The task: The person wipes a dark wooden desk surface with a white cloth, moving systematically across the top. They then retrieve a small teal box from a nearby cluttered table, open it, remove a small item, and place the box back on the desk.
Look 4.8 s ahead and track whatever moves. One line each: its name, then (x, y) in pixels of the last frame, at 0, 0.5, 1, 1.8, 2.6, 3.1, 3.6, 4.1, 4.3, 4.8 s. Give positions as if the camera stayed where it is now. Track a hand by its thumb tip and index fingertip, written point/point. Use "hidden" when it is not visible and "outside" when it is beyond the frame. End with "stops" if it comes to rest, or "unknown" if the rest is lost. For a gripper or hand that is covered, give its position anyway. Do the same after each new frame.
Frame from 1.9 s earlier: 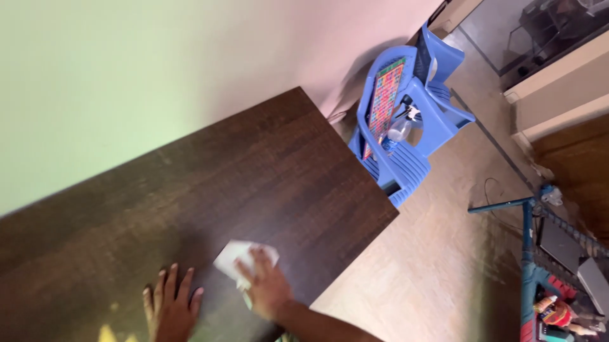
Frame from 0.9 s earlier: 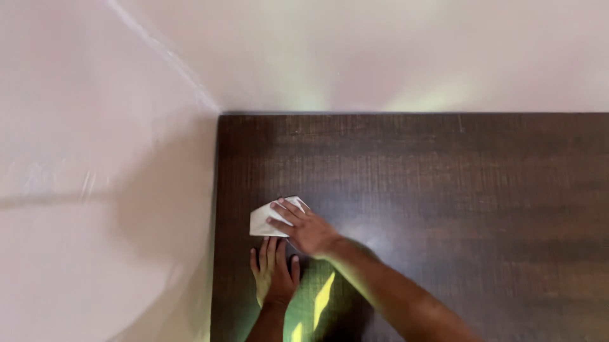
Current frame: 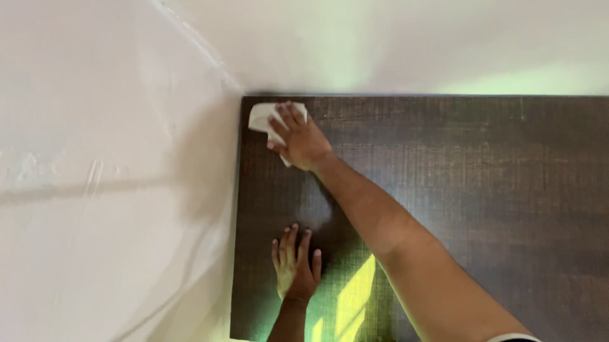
white cloth: (273, 123) (329, 263) (600, 209) outside outside (542, 160) outside (506, 311) outside outside
left hand: (318, 252)/(305, 231) (292, 244)/(283, 236) (408, 218)/(377, 210) (492, 198)/(479, 180) (488, 200)/(478, 181) (488, 202)/(476, 184) (483, 204)/(473, 187) (506, 241)/(502, 216) (538, 231)/(522, 204) outside/(603, 148)
right hand: (271, 148)/(272, 121) (335, 290)/(320, 264) (560, 215)/(597, 200) (603, 109)/outside outside (533, 181)/(548, 158) outside (509, 336)/(510, 302) (604, 317)/outside outside

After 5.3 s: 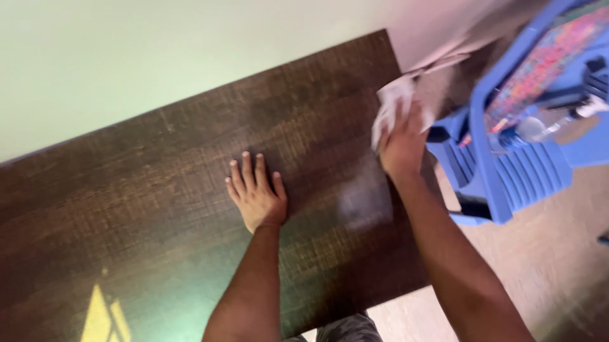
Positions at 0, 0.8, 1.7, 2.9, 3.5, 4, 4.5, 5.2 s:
white cloth: (398, 107) (394, 56) (404, 200) (128, 230) (16, 205) outside outside outside
left hand: (278, 175)/(261, 156) (276, 173)/(258, 155) (237, 240)/(232, 220) outside outside outside outside outside
right hand: (379, 128)/(393, 101) (381, 66)/(399, 43) (381, 209)/(400, 189) (127, 238)/(139, 216) (31, 208)/(8, 196) outside outside outside

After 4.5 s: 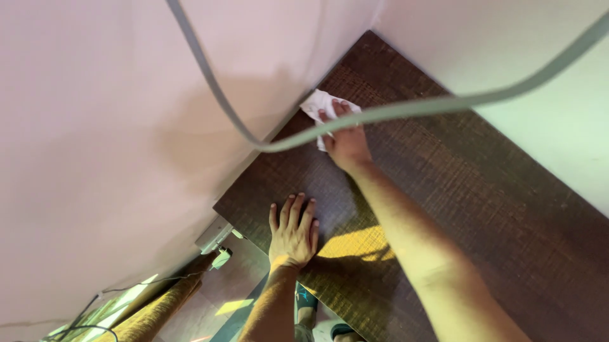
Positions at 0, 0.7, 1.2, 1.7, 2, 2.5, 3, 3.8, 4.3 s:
white cloth: (327, 111) (233, 236) (326, 327) (256, 242) (310, 299) outside outside outside outside
left hand: (317, 223)/(315, 202) (280, 311)/(265, 294) (274, 325)/(267, 306) (254, 299)/(252, 285) (287, 307)/(287, 292) outside outside outside outside
right hand: (321, 137)/(318, 117) (244, 250)/(240, 246) (336, 340)/(319, 320) (261, 247)/(254, 239) (313, 299)/(311, 298) outside outside outside outside

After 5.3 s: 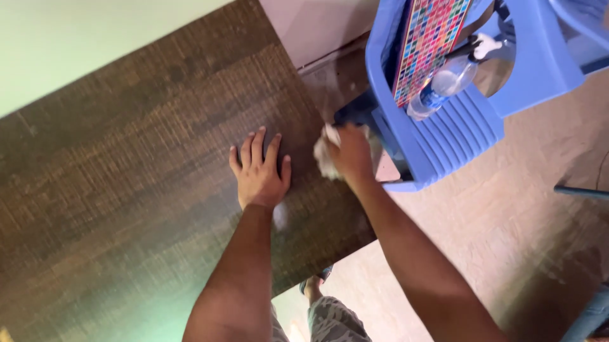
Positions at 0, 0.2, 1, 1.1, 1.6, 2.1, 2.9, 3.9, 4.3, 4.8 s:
white cloth: (329, 152) (322, 134) (336, 236) (313, 251) outside outside outside outside outside outside
left hand: (288, 157)/(279, 135) (284, 155)/(277, 136) (228, 298)/(228, 276) (210, 317)/(210, 296) outside outside outside outside outside outside
right hand: (328, 144)/(338, 137) (322, 129)/(337, 130) (344, 228)/(348, 234) (321, 246)/(327, 255) outside/(174, 339) outside/(132, 332) outside outside outside outside

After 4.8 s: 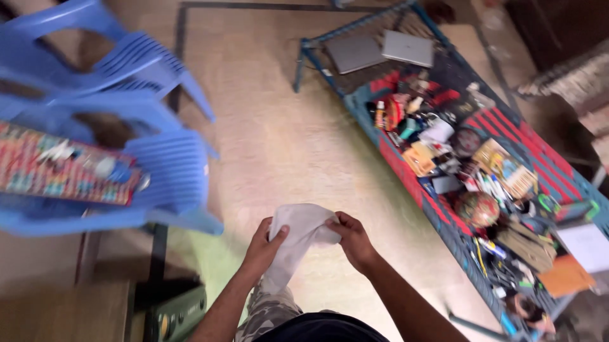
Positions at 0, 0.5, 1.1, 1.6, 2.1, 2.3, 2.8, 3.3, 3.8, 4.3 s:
white cloth: (297, 234) (370, 149) (420, 157) (417, 165) (446, 176) (457, 174) (446, 138) (397, 155) (395, 118) (383, 173)
small teal box: (409, 128) (409, 128) (409, 128) (409, 128) (375, 182) (378, 183) (364, 186) (422, 217) (400, 168) (377, 216)
left hand: (285, 228)/(281, 220) (354, 168)/(357, 137) (401, 146)/(400, 143) (410, 147)/(409, 149) (384, 174)/(379, 175) (396, 174)/(371, 167) (375, 171)/(372, 181) (449, 181)/(444, 188) (442, 115)/(439, 130) (439, 191)/(423, 220)
right hand: (326, 224)/(323, 220) (394, 158)/(396, 143) (444, 158)/(446, 162) (425, 166)/(427, 171) (457, 180)/(456, 181) (472, 175)/(473, 175) (454, 130)/(449, 130) (389, 152)/(389, 160) (406, 127)/(405, 132) (393, 182)/(387, 191)

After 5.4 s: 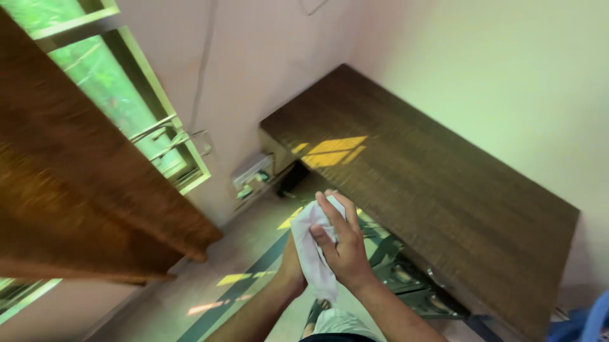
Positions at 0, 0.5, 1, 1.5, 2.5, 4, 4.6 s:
white cloth: (315, 244) (355, 131) (364, 107) (379, 94) (399, 68) (402, 64) (376, 72)
small teal box: hidden hidden (345, 98) (356, 91) (377, 108) (396, 68) (399, 62)
left hand: (304, 211)/(325, 204) (365, 123)/(372, 125) (355, 84)/(362, 83) (364, 71)/(375, 76) (377, 75)/(393, 83) (402, 69)/(412, 62) (389, 57)/(399, 59)
right hand: (314, 229)/(317, 201) (360, 114)/(366, 113) (368, 88)/(365, 92) (381, 72)/(375, 79) (408, 59)/(408, 62) (422, 49)/(412, 65) (382, 68)/(400, 66)

